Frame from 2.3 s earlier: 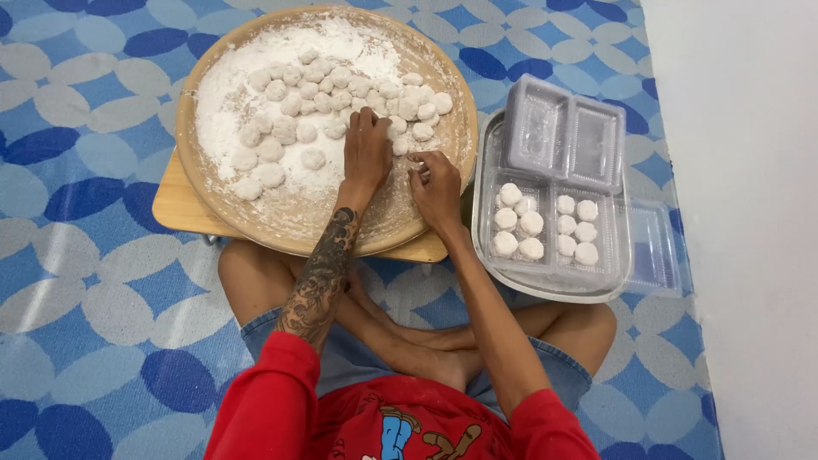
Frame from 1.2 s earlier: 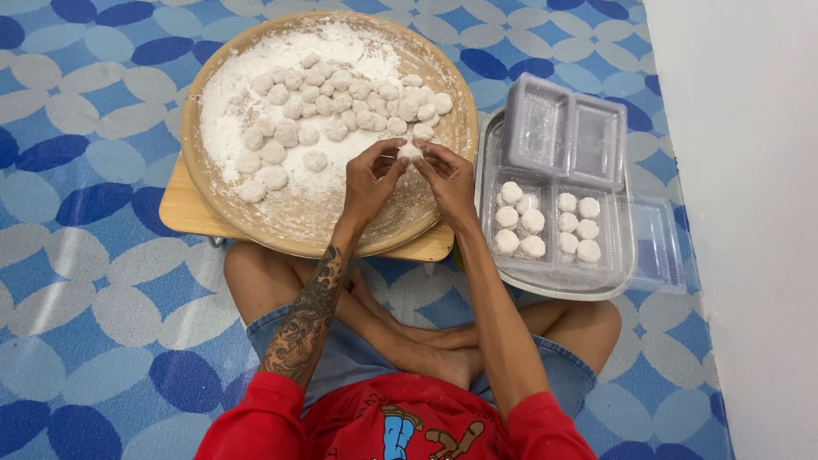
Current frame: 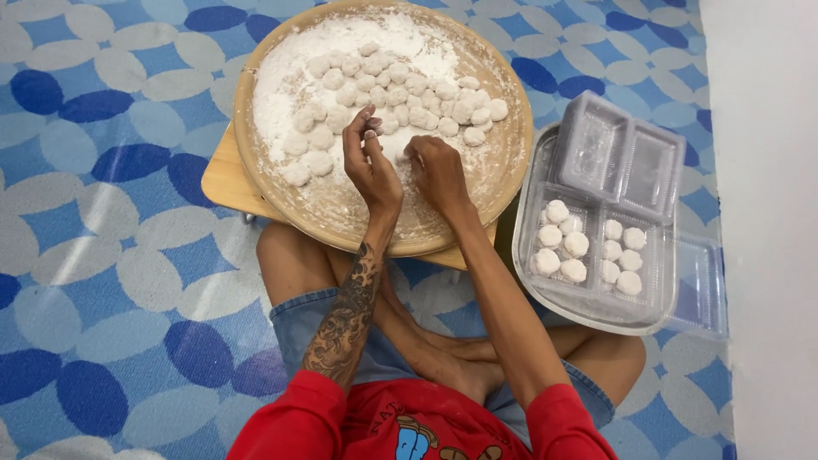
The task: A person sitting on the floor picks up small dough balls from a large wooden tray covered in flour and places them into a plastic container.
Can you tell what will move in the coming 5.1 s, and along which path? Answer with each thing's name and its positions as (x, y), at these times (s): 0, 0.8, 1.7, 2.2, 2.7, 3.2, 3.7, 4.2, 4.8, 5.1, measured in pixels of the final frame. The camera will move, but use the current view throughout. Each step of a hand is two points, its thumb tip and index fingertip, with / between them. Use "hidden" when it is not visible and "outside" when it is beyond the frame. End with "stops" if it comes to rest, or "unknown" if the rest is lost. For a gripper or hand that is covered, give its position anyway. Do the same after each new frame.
floured dough ball: hidden (448, 148) (595, 214) (582, 215) (588, 220) stops
clear plastic clamshell container: (622, 156) (622, 156) (622, 156) (622, 156) (622, 156) (622, 156) (629, 152) (648, 149) (690, 185) (695, 260)
left hand: (369, 130)/(373, 104) (443, 147)/(440, 135) (573, 211)/(580, 196) (561, 207)/(569, 193) (578, 184)/(592, 171) (574, 179)/(585, 168) (572, 166)/(575, 165) (619, 147)/(624, 144) (648, 172)/(659, 145) (646, 230)/(650, 206)
right hand: (414, 156)/(409, 154) (448, 152)/(455, 141) (592, 218)/(605, 208) (588, 219)/(592, 210) (614, 204)/(622, 196) (616, 205)/(622, 194) (619, 208)/(626, 193) (675, 189)/(633, 194) (685, 214)/(672, 211) (697, 272)/(687, 274)

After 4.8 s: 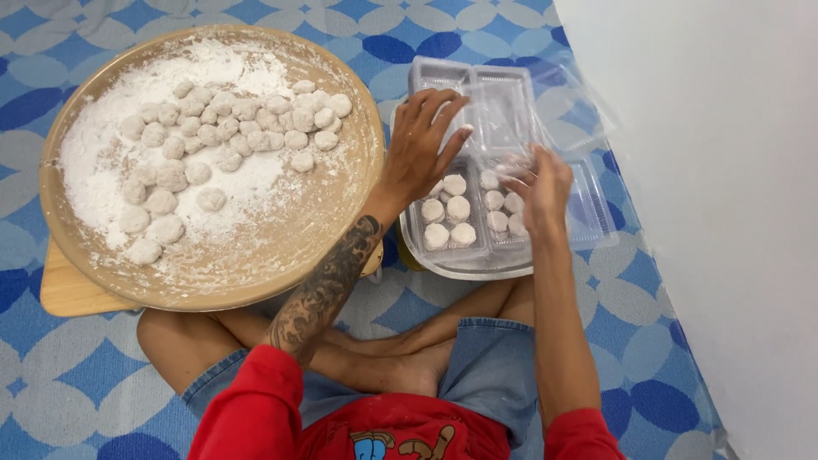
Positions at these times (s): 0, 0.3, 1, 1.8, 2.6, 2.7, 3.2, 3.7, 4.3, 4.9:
floured dough ball: (211, 199) (211, 199) (211, 199) (211, 199) (219, 203) (229, 201) (267, 189) (437, 162) (486, 179) (488, 188)
clear plastic clamshell container: (537, 118) (560, 188) (551, 211) stops
left hand: (468, 128)/(469, 98) (501, 179)/(499, 155) (495, 206)/(494, 184) (357, 189)/(356, 164) (226, 209)/(216, 202) (231, 206)/(221, 200) (269, 201)/(255, 183) (430, 172)/(425, 151) (458, 192)/(461, 171) (241, 209)/(246, 193)
right hand: (539, 148)/(531, 148) (567, 199)/(563, 201) (561, 219)/(575, 223) (373, 197)/(377, 185) (242, 198)/(248, 195) (238, 190)/(247, 194) (269, 194)/(275, 177) (444, 164)/(454, 151) (490, 179)/(496, 171) (329, 197)/(326, 184)

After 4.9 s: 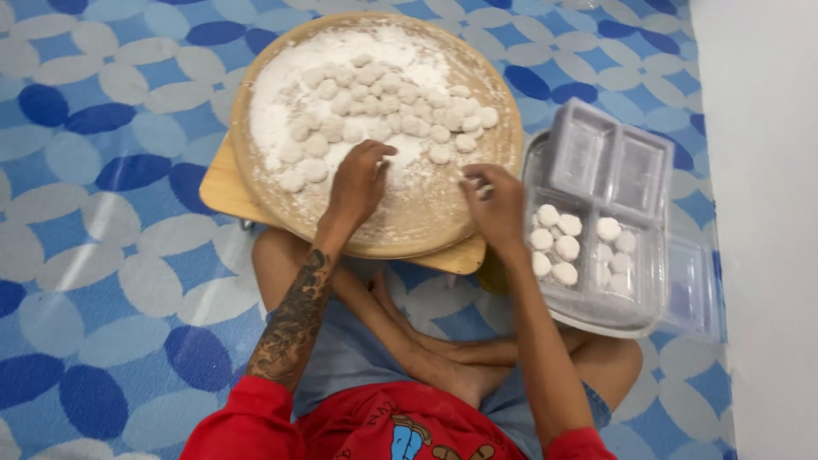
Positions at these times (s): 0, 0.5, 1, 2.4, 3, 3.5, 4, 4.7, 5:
floured dough ball: (313, 170) (330, 169) (348, 168) (628, 227) stops
floured dough ball: (291, 180) (291, 180) (291, 180) (291, 180) (291, 180) (301, 179) (321, 158) (517, 191) (610, 225)
left hand: (385, 167)/(396, 155) (321, 181)/(317, 167) (338, 184)/(338, 148) (595, 238)/(602, 224) (396, 177)/(403, 164) (301, 188)/(299, 172) (322, 166)/(316, 150) (512, 191)/(513, 175) (586, 231)/(594, 215)
right hand: (462, 183)/(465, 171) (355, 188)/(353, 178) (358, 172)/(364, 159) (624, 234)/(636, 225) (422, 182)/(421, 169) (313, 193)/(308, 180) (324, 168)/(333, 151) (511, 194)/(525, 180) (605, 230)/(622, 220)

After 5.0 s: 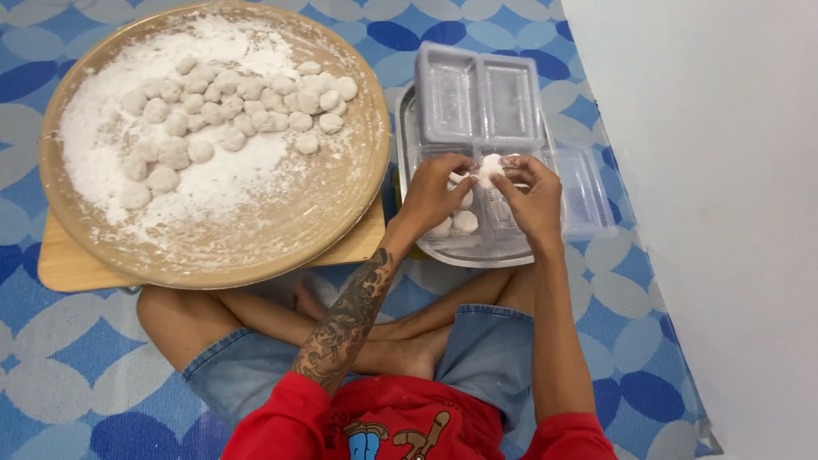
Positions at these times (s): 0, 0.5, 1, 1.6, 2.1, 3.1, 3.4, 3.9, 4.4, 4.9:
floured dough ball: (489, 170) (501, 191) stops
floured dough ball: (307, 143) (307, 143) (307, 143) (321, 150) (322, 136) (517, 162) (524, 181) (523, 187) stops
left hand: (472, 182)/(474, 165) (435, 183)/(438, 170) (302, 154)/(304, 137) (317, 161)/(318, 147) (315, 143)/(318, 135) (511, 175)/(512, 157) (507, 177)/(513, 164) (365, 162)/(370, 148) (307, 136)/(308, 94) (309, 117)/(317, 111)
right hand: (490, 176)/(503, 161) (508, 184)/(511, 173) (334, 152)/(331, 142) (330, 161)/(331, 148) (329, 139)/(327, 129) (519, 171)/(526, 158) (527, 183)/(527, 171) (482, 168)/(480, 160) (329, 128)/(328, 110) (324, 108)/(320, 106)

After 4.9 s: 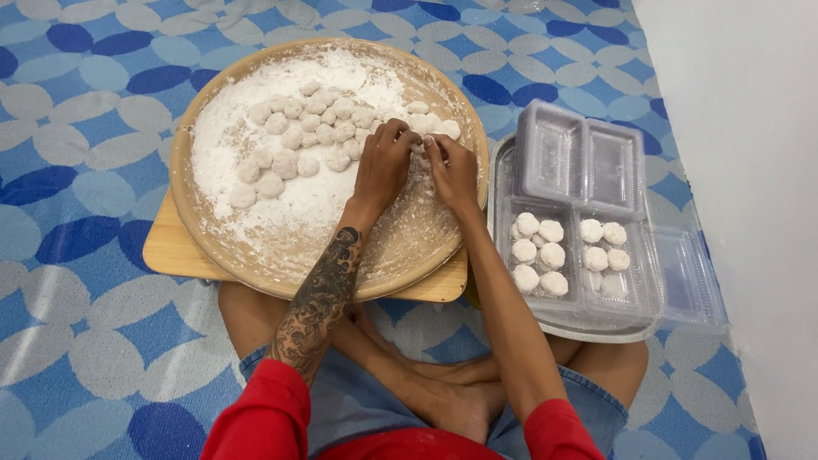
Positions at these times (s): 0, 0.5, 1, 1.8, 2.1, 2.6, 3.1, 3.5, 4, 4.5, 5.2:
floured dough ball: (418, 144) (423, 138) (422, 144) (573, 240) (600, 275) (589, 280) stops
floured dough ball: hidden hidden hidden hidden hidden hidden (423, 161) (396, 154) (416, 148) (425, 150) (597, 241)
left hand: (405, 146)/(416, 141) (412, 142)/(422, 125) (414, 143)/(423, 135) (566, 242)/(573, 225) (590, 267)/(598, 258) (546, 238)/(553, 230) (388, 168)/(395, 157) (392, 164)/(397, 147) (411, 155)/(415, 132) (418, 151)/(423, 138) (584, 242)/(595, 224)
right hand: (426, 140)/(421, 137) (426, 140)/(430, 128) (436, 144)/(431, 138) (577, 239)/(582, 226) (605, 274)/(608, 259) (586, 253)/(590, 243) (437, 156)/(440, 149) (423, 147)/(435, 138) (419, 152)/(422, 134) (429, 152)/(433, 138) (607, 244)/(608, 231)

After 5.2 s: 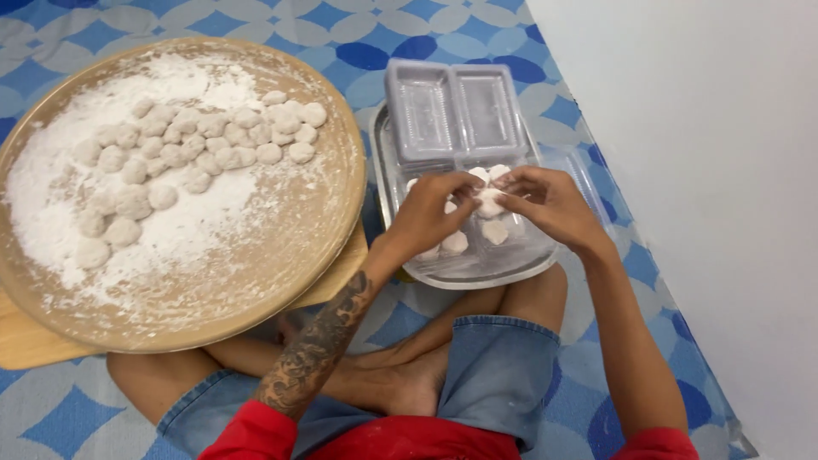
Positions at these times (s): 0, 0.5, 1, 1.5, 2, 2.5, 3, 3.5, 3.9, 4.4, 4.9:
floured dough ball: (488, 201) (522, 222) (521, 228) (519, 233) (519, 233) (519, 233) (519, 233) (519, 233) (519, 233) (519, 233) hidden
clear plastic clamshell container: (455, 111) (455, 111) (455, 111) (455, 111) (455, 111) (455, 111) (455, 111) (457, 113) (457, 103) (458, 109) (476, 194)
left hand: (475, 205)/(481, 185) (496, 214)/(501, 199) (466, 210)/(476, 199) (272, 180)/(276, 169) (273, 164)/(268, 155) (415, 150)/(415, 138) (435, 163)/(431, 152) (433, 154)/(429, 151) (427, 133)/(428, 131) (431, 121)/(435, 117) (427, 239)/(439, 236)
right hand: (498, 201)/(498, 187) (532, 218)/(528, 212) (497, 212)/(492, 197) (302, 182)/(296, 172) (301, 178)/(300, 170) (439, 145)/(441, 138) (461, 150)/(463, 143) (466, 144)/(467, 139) (473, 130)/(478, 121) (487, 117)/(484, 115) (492, 218)/(482, 219)

